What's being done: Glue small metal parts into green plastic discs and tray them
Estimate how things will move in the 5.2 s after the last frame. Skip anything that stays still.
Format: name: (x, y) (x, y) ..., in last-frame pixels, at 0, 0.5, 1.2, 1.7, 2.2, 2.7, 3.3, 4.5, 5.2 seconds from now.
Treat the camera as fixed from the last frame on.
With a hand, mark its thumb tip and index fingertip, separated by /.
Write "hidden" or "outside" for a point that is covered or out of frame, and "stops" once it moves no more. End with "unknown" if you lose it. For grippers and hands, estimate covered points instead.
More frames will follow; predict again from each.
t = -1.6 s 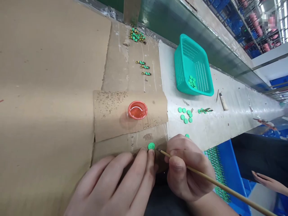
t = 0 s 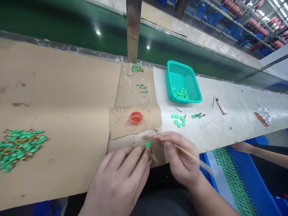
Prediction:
wooden glue applicator stick: (184, 151) (173, 169) (178, 168) (173, 164) outside (199, 213) (188, 135) (184, 135) (176, 126)
green plastic disc: (148, 145) (148, 148) (151, 146) (151, 146) (151, 146) (151, 146) (151, 146) (150, 146) (154, 147)
small green and gold part: hidden hidden hidden hidden (146, 211) (168, 208) (155, 146) (156, 147) (157, 147)
left hand: (143, 163)/(147, 156) (144, 162)/(150, 156) outside outside outside/(133, 190) outside/(156, 194) (152, 147)/(152, 146) (151, 152)/(158, 149) (150, 151)/(159, 148)
right hand: (164, 142)/(157, 140) (163, 156)/(159, 157) (163, 162)/(161, 159) (169, 156)/(162, 153) (171, 212)/(167, 209) (178, 200)/(168, 194) (179, 143)/(179, 135) (176, 144)/(172, 147) (169, 140)/(172, 148)

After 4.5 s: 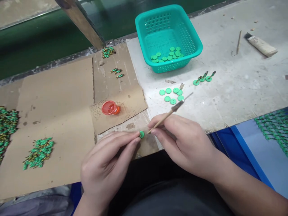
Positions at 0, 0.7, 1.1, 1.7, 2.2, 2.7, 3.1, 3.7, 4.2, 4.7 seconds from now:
wooden glue applicator stick: (167, 115) (153, 106) (149, 104) (150, 108) (139, 110) (163, 104) (156, 117) (152, 120) (171, 116) (168, 121)
green plastic disc: (142, 134) (141, 135) (140, 135) (140, 136) (141, 135) (142, 134) (142, 134) (141, 134) (141, 134) (133, 161)
small green and gold part: (140, 136) (139, 136) (139, 136) (138, 136) (139, 135) (140, 135) (139, 134) (139, 134) (139, 134) (126, 157)
left hand: (135, 142)/(140, 138) (134, 141)/(139, 137) (134, 141)/(139, 138) (135, 141)/(140, 137) (134, 140)/(140, 139) (136, 139)/(140, 136) (137, 138)/(141, 136) (136, 139)/(141, 137) (135, 136)/(135, 136) (111, 176)/(111, 171)
right hand: (155, 129)/(149, 135) (143, 126)/(149, 136) (139, 129)/(147, 135) (141, 128)/(143, 135) (138, 128)/(140, 137) (143, 127)/(150, 139) (142, 134)/(142, 141) (142, 135)/(145, 145) (150, 132)/(156, 135) (151, 136)/(157, 140)

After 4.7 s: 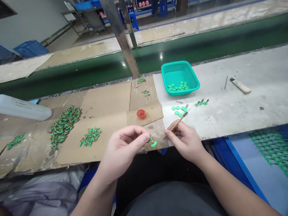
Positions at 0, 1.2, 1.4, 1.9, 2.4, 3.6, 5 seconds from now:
wooden glue applicator stick: (177, 124) (187, 142) (212, 150) (237, 153) (199, 149) (177, 133) hidden
green plastic disc: (154, 144) (164, 127) (195, 109) (209, 99) (210, 102) stops
small green and gold part: (151, 140) (163, 125) (195, 105) (210, 96) (213, 100) stops
left hand: (155, 134)/(148, 140) (167, 126)/(160, 127) (201, 104)/(195, 107) (220, 93)/(211, 90) (193, 168)/(184, 177) (148, 139)/(150, 135) (120, 153)/(124, 150)
right hand: (166, 131)/(169, 135) (177, 144)/(179, 148) (200, 153)/(203, 159) (226, 155)/(227, 161) (198, 157)/(201, 148) (166, 126)/(164, 130) unknown

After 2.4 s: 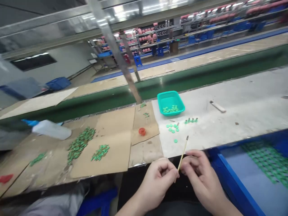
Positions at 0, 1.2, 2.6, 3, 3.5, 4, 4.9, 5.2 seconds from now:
wooden glue applicator stick: (182, 156) (165, 144) hidden (164, 131) (163, 126) (146, 117) (144, 123) (144, 123)
green plastic disc: (176, 141) (176, 141) (176, 141) (176, 141) (176, 141) (153, 154) (156, 156) (156, 156)
left hand: (178, 171)/(173, 183) (145, 152)/(147, 149) (122, 167)/(126, 164) (141, 152)/(142, 149) (142, 156)/(145, 152) (146, 163)/(148, 155) (147, 161)/(148, 154) (148, 162)/(148, 155)
right hand: (181, 163)/(183, 155) (158, 140)/(157, 143) unknown

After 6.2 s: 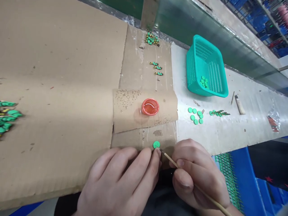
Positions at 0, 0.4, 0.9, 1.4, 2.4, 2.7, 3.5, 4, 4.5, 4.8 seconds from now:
wooden glue applicator stick: (196, 185) (194, 183) (231, 179) (220, 115) (212, 185) (211, 183) (222, 182) (221, 182) (226, 181) (182, 176)
left hand: (149, 169)/(155, 158) (149, 167)/(155, 161) (151, 162)/(157, 154) (147, 161)/(155, 153) (150, 164)/(157, 154) (150, 166)/(156, 156) (151, 161)/(156, 152) (151, 162)/(157, 153) (151, 161)/(157, 152) (152, 160)/(156, 157)
right hand: (181, 170)/(175, 177) (177, 166)/(173, 177) (197, 157)/(188, 160) (166, 104)/(167, 118) (190, 162)/(182, 168) (187, 159)/(178, 165) (195, 164)/(189, 162) (185, 161)/(181, 165) (192, 163)/(189, 158) (169, 154)/(158, 149)

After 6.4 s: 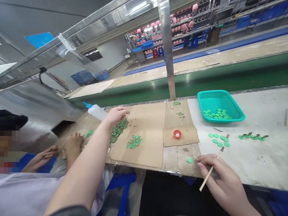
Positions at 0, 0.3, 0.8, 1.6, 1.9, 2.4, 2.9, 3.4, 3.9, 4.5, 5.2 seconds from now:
wooden glue applicator stick: (212, 169) (203, 179) (219, 198) (222, 184) (223, 139) (219, 145) (221, 144) (218, 150) (210, 140) (203, 141) (199, 142)
small green and gold part: hidden (183, 160) (197, 168) (186, 172) (184, 154) (191, 155) (192, 155) stops
left hand: (134, 104)/(133, 107) (184, 150)/(173, 161) (201, 162)/(188, 174) (186, 169)/(184, 169) (184, 156)/(183, 157) (189, 155)/(190, 156) (190, 155)/(191, 156) (189, 157)/(194, 157) stops
right hand: (200, 163)/(200, 167) (190, 170)/(191, 167) (202, 178)/(199, 180) (212, 183)/(200, 161) (220, 156)/(210, 144) (216, 151)/(211, 148) (215, 154)/(211, 153) (217, 157)/(210, 156) (203, 152)/(203, 154) (200, 153)/(198, 158) (199, 154)/(196, 157)

